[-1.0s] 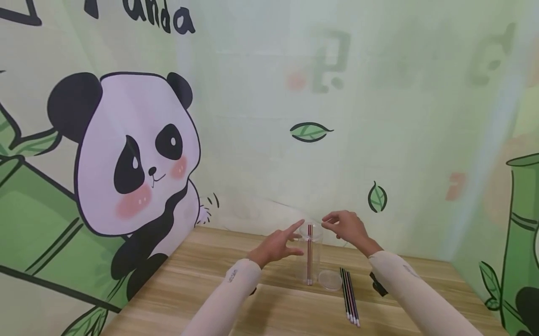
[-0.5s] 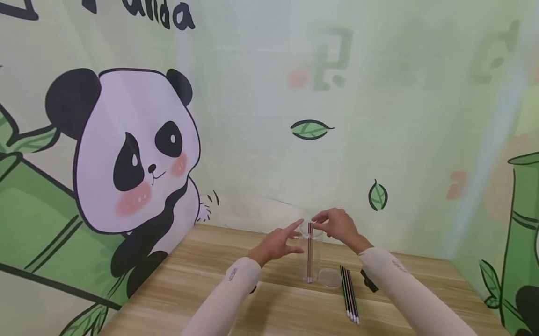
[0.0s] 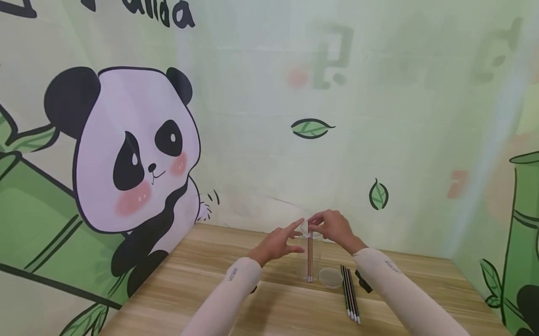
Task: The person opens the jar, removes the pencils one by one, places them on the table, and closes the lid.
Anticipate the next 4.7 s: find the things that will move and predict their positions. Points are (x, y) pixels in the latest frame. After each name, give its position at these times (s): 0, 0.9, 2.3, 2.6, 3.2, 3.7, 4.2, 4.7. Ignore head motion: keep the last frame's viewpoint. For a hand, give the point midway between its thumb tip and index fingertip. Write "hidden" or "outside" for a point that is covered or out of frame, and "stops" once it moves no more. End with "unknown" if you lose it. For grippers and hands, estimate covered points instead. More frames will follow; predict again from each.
red pencil: (308, 252) (309, 252) (320, 227) (323, 222) (326, 211) (332, 203) (343, 205) (359, 222)
right hand: (303, 220) (304, 220) (320, 197) (322, 193) (328, 182) (336, 177) (346, 177) (355, 195)

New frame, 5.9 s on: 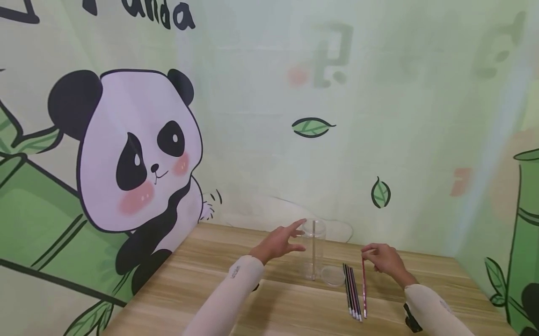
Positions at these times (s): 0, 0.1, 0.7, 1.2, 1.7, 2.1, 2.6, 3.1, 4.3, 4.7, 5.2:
red pencil: (364, 285) (363, 287) (359, 294) stops
right hand: (352, 247) (349, 250) (343, 259) (343, 260) (345, 261) (346, 260) (346, 245) (344, 230) (317, 213) (309, 218) (307, 220)

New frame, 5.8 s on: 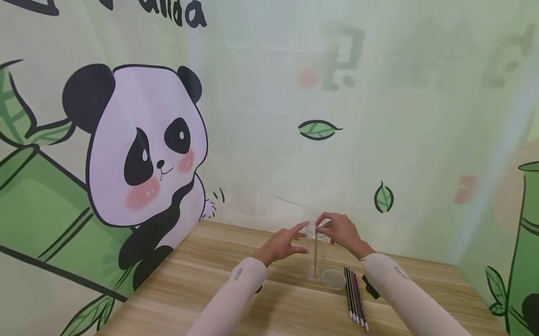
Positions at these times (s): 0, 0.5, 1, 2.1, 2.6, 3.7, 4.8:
yellow-brown pencil: (316, 252) (317, 251) (319, 243) (329, 222) (338, 209) (370, 239) (369, 293)
right hand: (310, 222) (313, 217) (318, 209) (330, 191) (340, 181) (362, 206) (356, 254)

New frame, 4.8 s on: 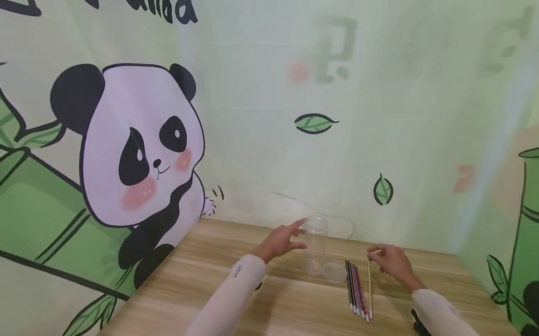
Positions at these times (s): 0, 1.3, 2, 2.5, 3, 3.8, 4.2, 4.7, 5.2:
yellow-brown pencil: (370, 286) (365, 294) stops
clear round plastic jar lid: (334, 272) (334, 272) (334, 272) (335, 272) (346, 244) (324, 216) (321, 221) (318, 224) (318, 226)
right hand: (356, 247) (351, 258) (329, 257) (325, 264) (331, 236) (312, 211) (311, 215) stops

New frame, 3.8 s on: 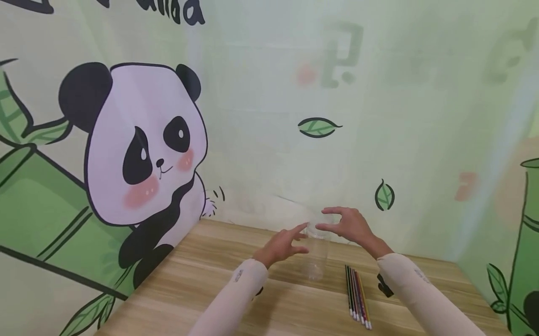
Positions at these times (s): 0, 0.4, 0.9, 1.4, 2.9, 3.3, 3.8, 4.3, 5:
clear round plastic jar lid: (326, 220) (323, 225) (320, 228) stops

